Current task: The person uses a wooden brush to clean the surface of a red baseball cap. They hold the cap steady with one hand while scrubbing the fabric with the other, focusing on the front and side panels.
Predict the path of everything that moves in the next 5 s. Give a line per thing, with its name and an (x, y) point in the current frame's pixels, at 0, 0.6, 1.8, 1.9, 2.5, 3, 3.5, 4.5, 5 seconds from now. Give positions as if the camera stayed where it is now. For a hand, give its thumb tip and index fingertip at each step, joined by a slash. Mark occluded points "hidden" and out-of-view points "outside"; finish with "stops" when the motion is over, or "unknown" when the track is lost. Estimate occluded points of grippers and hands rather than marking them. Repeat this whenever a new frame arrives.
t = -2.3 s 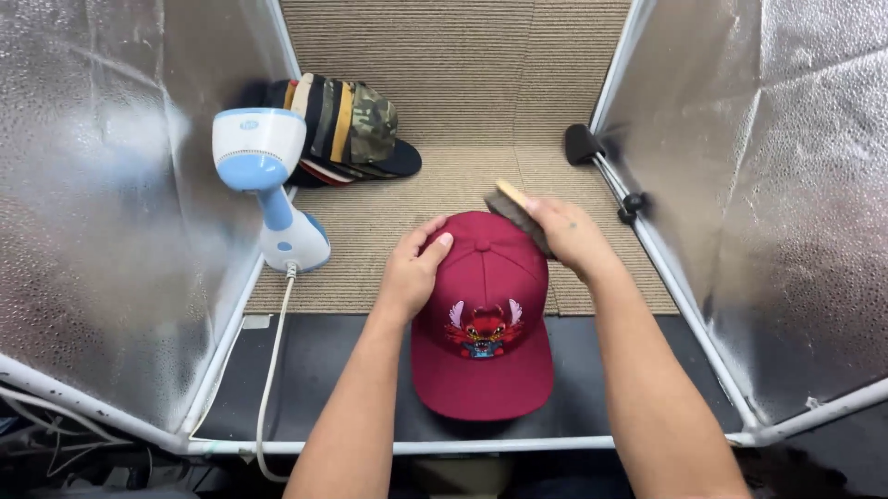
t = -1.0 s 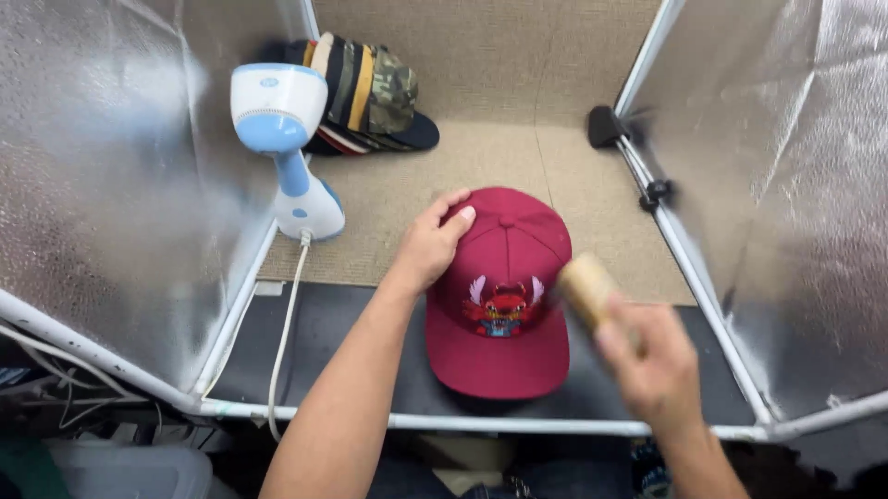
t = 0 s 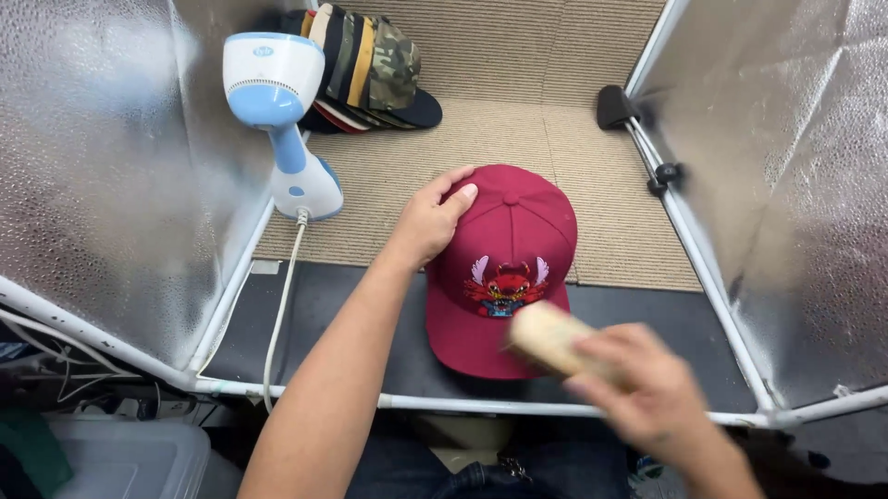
wooden brush: (562, 347) (496, 347) (554, 256) (554, 248) (591, 297) (584, 215) (582, 226) (462, 194) (540, 194)
left hand: (472, 190)/(475, 169) (471, 193)/(473, 170) (470, 191)/(473, 169) (470, 188)/(475, 169) (468, 189)/(473, 167) (467, 194)/(471, 168) (454, 346)/(412, 317) (462, 345)/(457, 336) (456, 347)/(454, 339)
right hand: (576, 386)/(575, 347) (528, 357)/(506, 322) (573, 293)/(581, 238) (565, 285)/(575, 234) (615, 317)/(605, 284) (592, 242)/(602, 206) (588, 270)/(604, 224) (467, 221)/(469, 193) (542, 229)/(551, 193)

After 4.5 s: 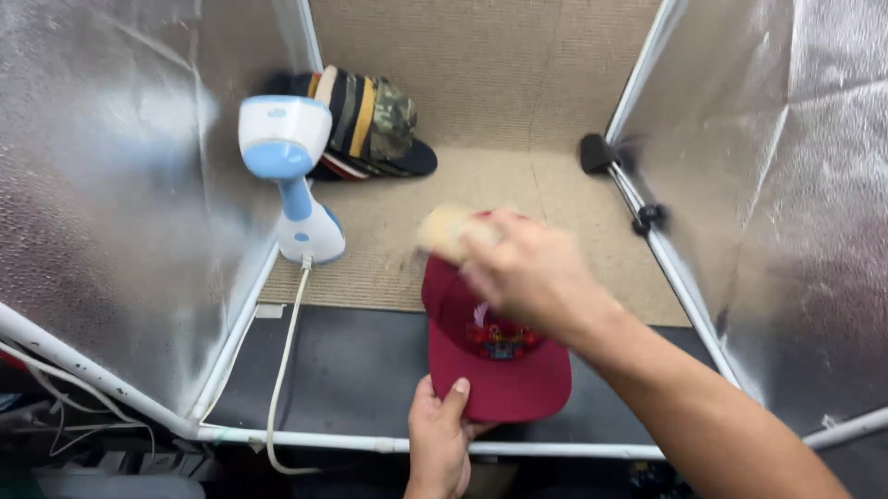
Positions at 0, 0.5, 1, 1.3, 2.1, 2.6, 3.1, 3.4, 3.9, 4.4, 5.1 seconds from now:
wooden brush: (461, 238) (531, 237) (463, 351) (601, 328) (502, 234) (543, 248) (529, 245) (555, 229) (578, 263) (560, 214) (554, 253)
left hand: (463, 381)/(458, 372) (458, 383)/(456, 376) (456, 378)/(451, 361) (450, 387)/(444, 376) (550, 318)/(526, 277) (531, 317)/(494, 264) (534, 317)/(492, 265) (536, 318)/(492, 265) (536, 318)/(491, 265) (535, 319)/(490, 266) (518, 320)/(449, 251)
right hand: (466, 263)/(467, 237) (535, 269)/(541, 236) (482, 390)/(467, 358) (620, 360)/(612, 324) (515, 253)/(507, 225) (562, 263)/(556, 233) (548, 267)/(539, 234) (557, 226)/(552, 229) (562, 240)/(556, 248) (557, 209)/(548, 201) (572, 246)/(564, 241)

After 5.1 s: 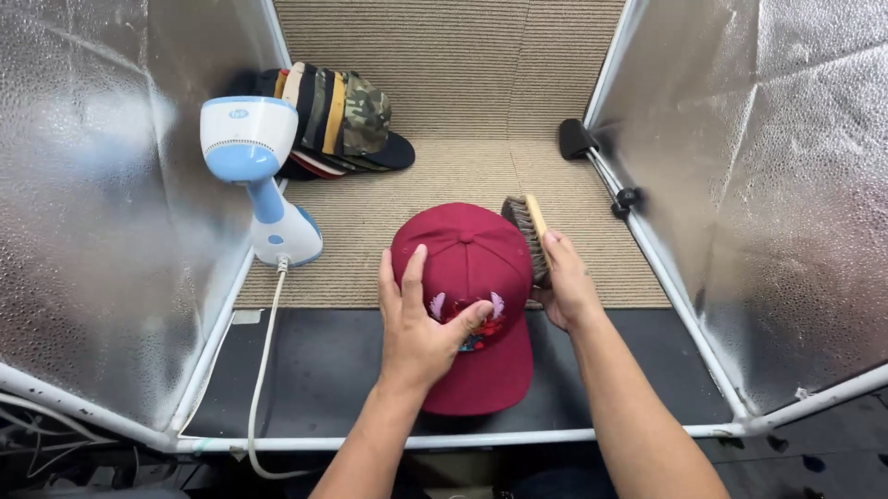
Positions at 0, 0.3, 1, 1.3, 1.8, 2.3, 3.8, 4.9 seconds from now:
wooden brush: (530, 240) (530, 238) (540, 240) (553, 267) (509, 248) (481, 207) (483, 202) (478, 214)
left hand: (493, 312)/(419, 246) (491, 311)/(417, 250) (491, 306)/(420, 248) (487, 307)/(423, 249) (486, 305)/(424, 249) (487, 306)/(425, 248) (480, 219)/(477, 205) (469, 234)/(476, 204)
right hand: (547, 232)/(540, 226) (541, 229)/(534, 220) (552, 233)/(549, 221) (570, 275)/(567, 250) (525, 269)/(530, 237) (494, 206)/(495, 194) (456, 306)/(469, 269) (455, 307)/(470, 269)

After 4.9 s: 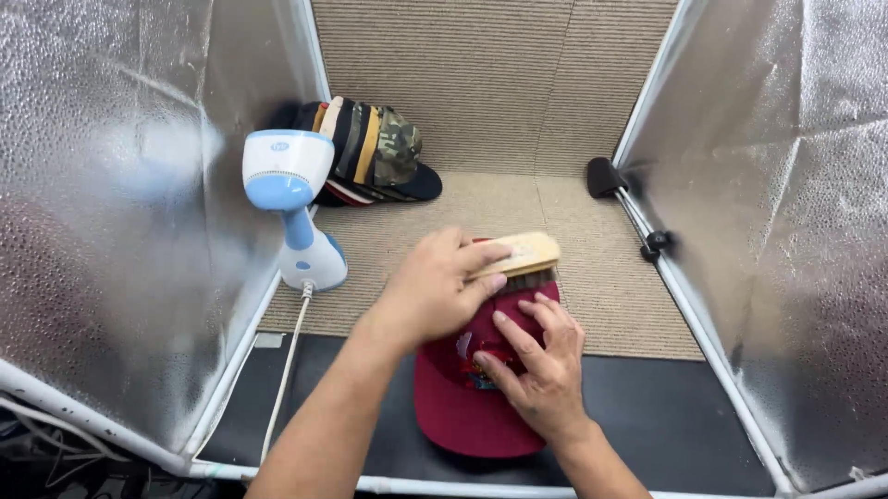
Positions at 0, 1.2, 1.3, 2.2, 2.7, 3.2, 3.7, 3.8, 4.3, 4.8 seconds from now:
wooden brush: (509, 261) (415, 292) (402, 328) (410, 277) (465, 231) (460, 238) (455, 243) (455, 238) (426, 261) (405, 306)
left hand: (500, 280)/(508, 250) (415, 312)/(402, 287) (407, 338)/(399, 333) (413, 303)/(396, 272) (462, 230)/(456, 228) (438, 251)/(432, 267) (453, 236)/(446, 235) (449, 232)/(445, 234) (424, 249)/(425, 250) (401, 311)/(395, 318)
right hand: (480, 353)/(499, 317) (474, 356)/(510, 303) stops

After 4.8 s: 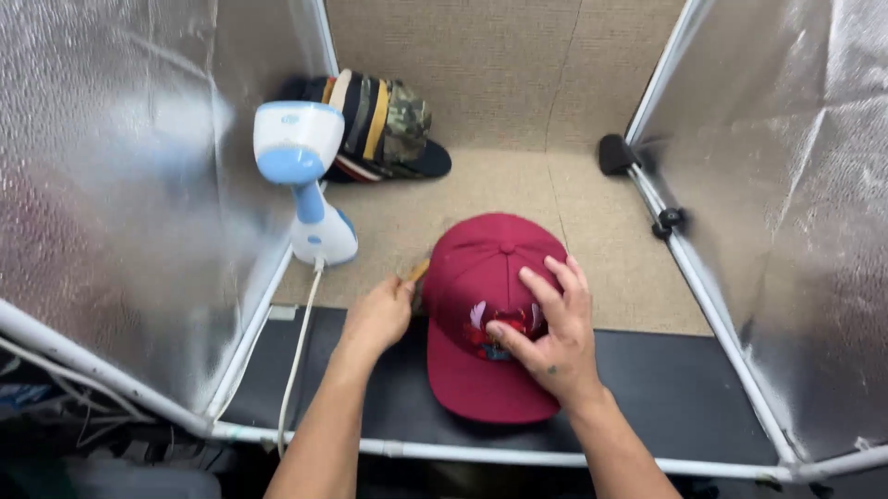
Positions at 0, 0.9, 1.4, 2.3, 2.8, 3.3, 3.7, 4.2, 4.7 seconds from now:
wooden brush: (415, 279) (403, 292) (475, 346) (405, 287) (399, 286) (456, 241) (437, 246) (430, 229) (405, 260)
left hand: (411, 283)/(405, 291) (401, 326)/(374, 288) (438, 358)/(444, 319) (419, 310)/(382, 288) (412, 306)/(380, 290) (453, 268)/(438, 233) (433, 271)/(413, 237) (433, 233)/(423, 235) (399, 274)/(386, 257)
right hand: (489, 326)/(524, 273) (497, 228)/(494, 224) (498, 226)/(491, 222) (502, 219)/(493, 222) (506, 216)/(493, 219) (490, 332)/(519, 285) (487, 330)/(520, 280) (480, 327)/(516, 278) (486, 332)/(518, 279)

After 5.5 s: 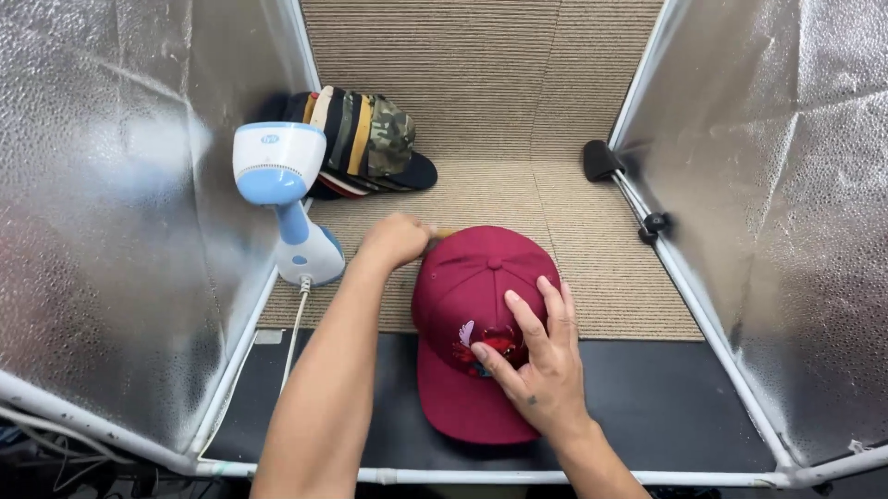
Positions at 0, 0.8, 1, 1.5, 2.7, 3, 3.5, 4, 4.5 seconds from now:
wooden brush: (434, 236) (404, 286) (398, 286) (517, 305) (525, 213) (522, 229) (565, 270) (570, 285) (569, 264)
left hand: (434, 225)/(420, 232) (398, 299)/(397, 307) (386, 310)/(385, 298) (511, 334)/(509, 290) (528, 343)/(495, 304) (527, 343)/(495, 304) (462, 253)/(470, 241) (461, 252)/(462, 237) (461, 251)/(459, 238)
right hand: (481, 349)/(510, 296) (480, 350)/(509, 298) (479, 354)/(509, 301) (527, 347)/(517, 271) (535, 214)/(529, 199) (530, 228)/(539, 256) (572, 274)/(570, 262) (584, 293)/(583, 262) (568, 256)/(572, 246)

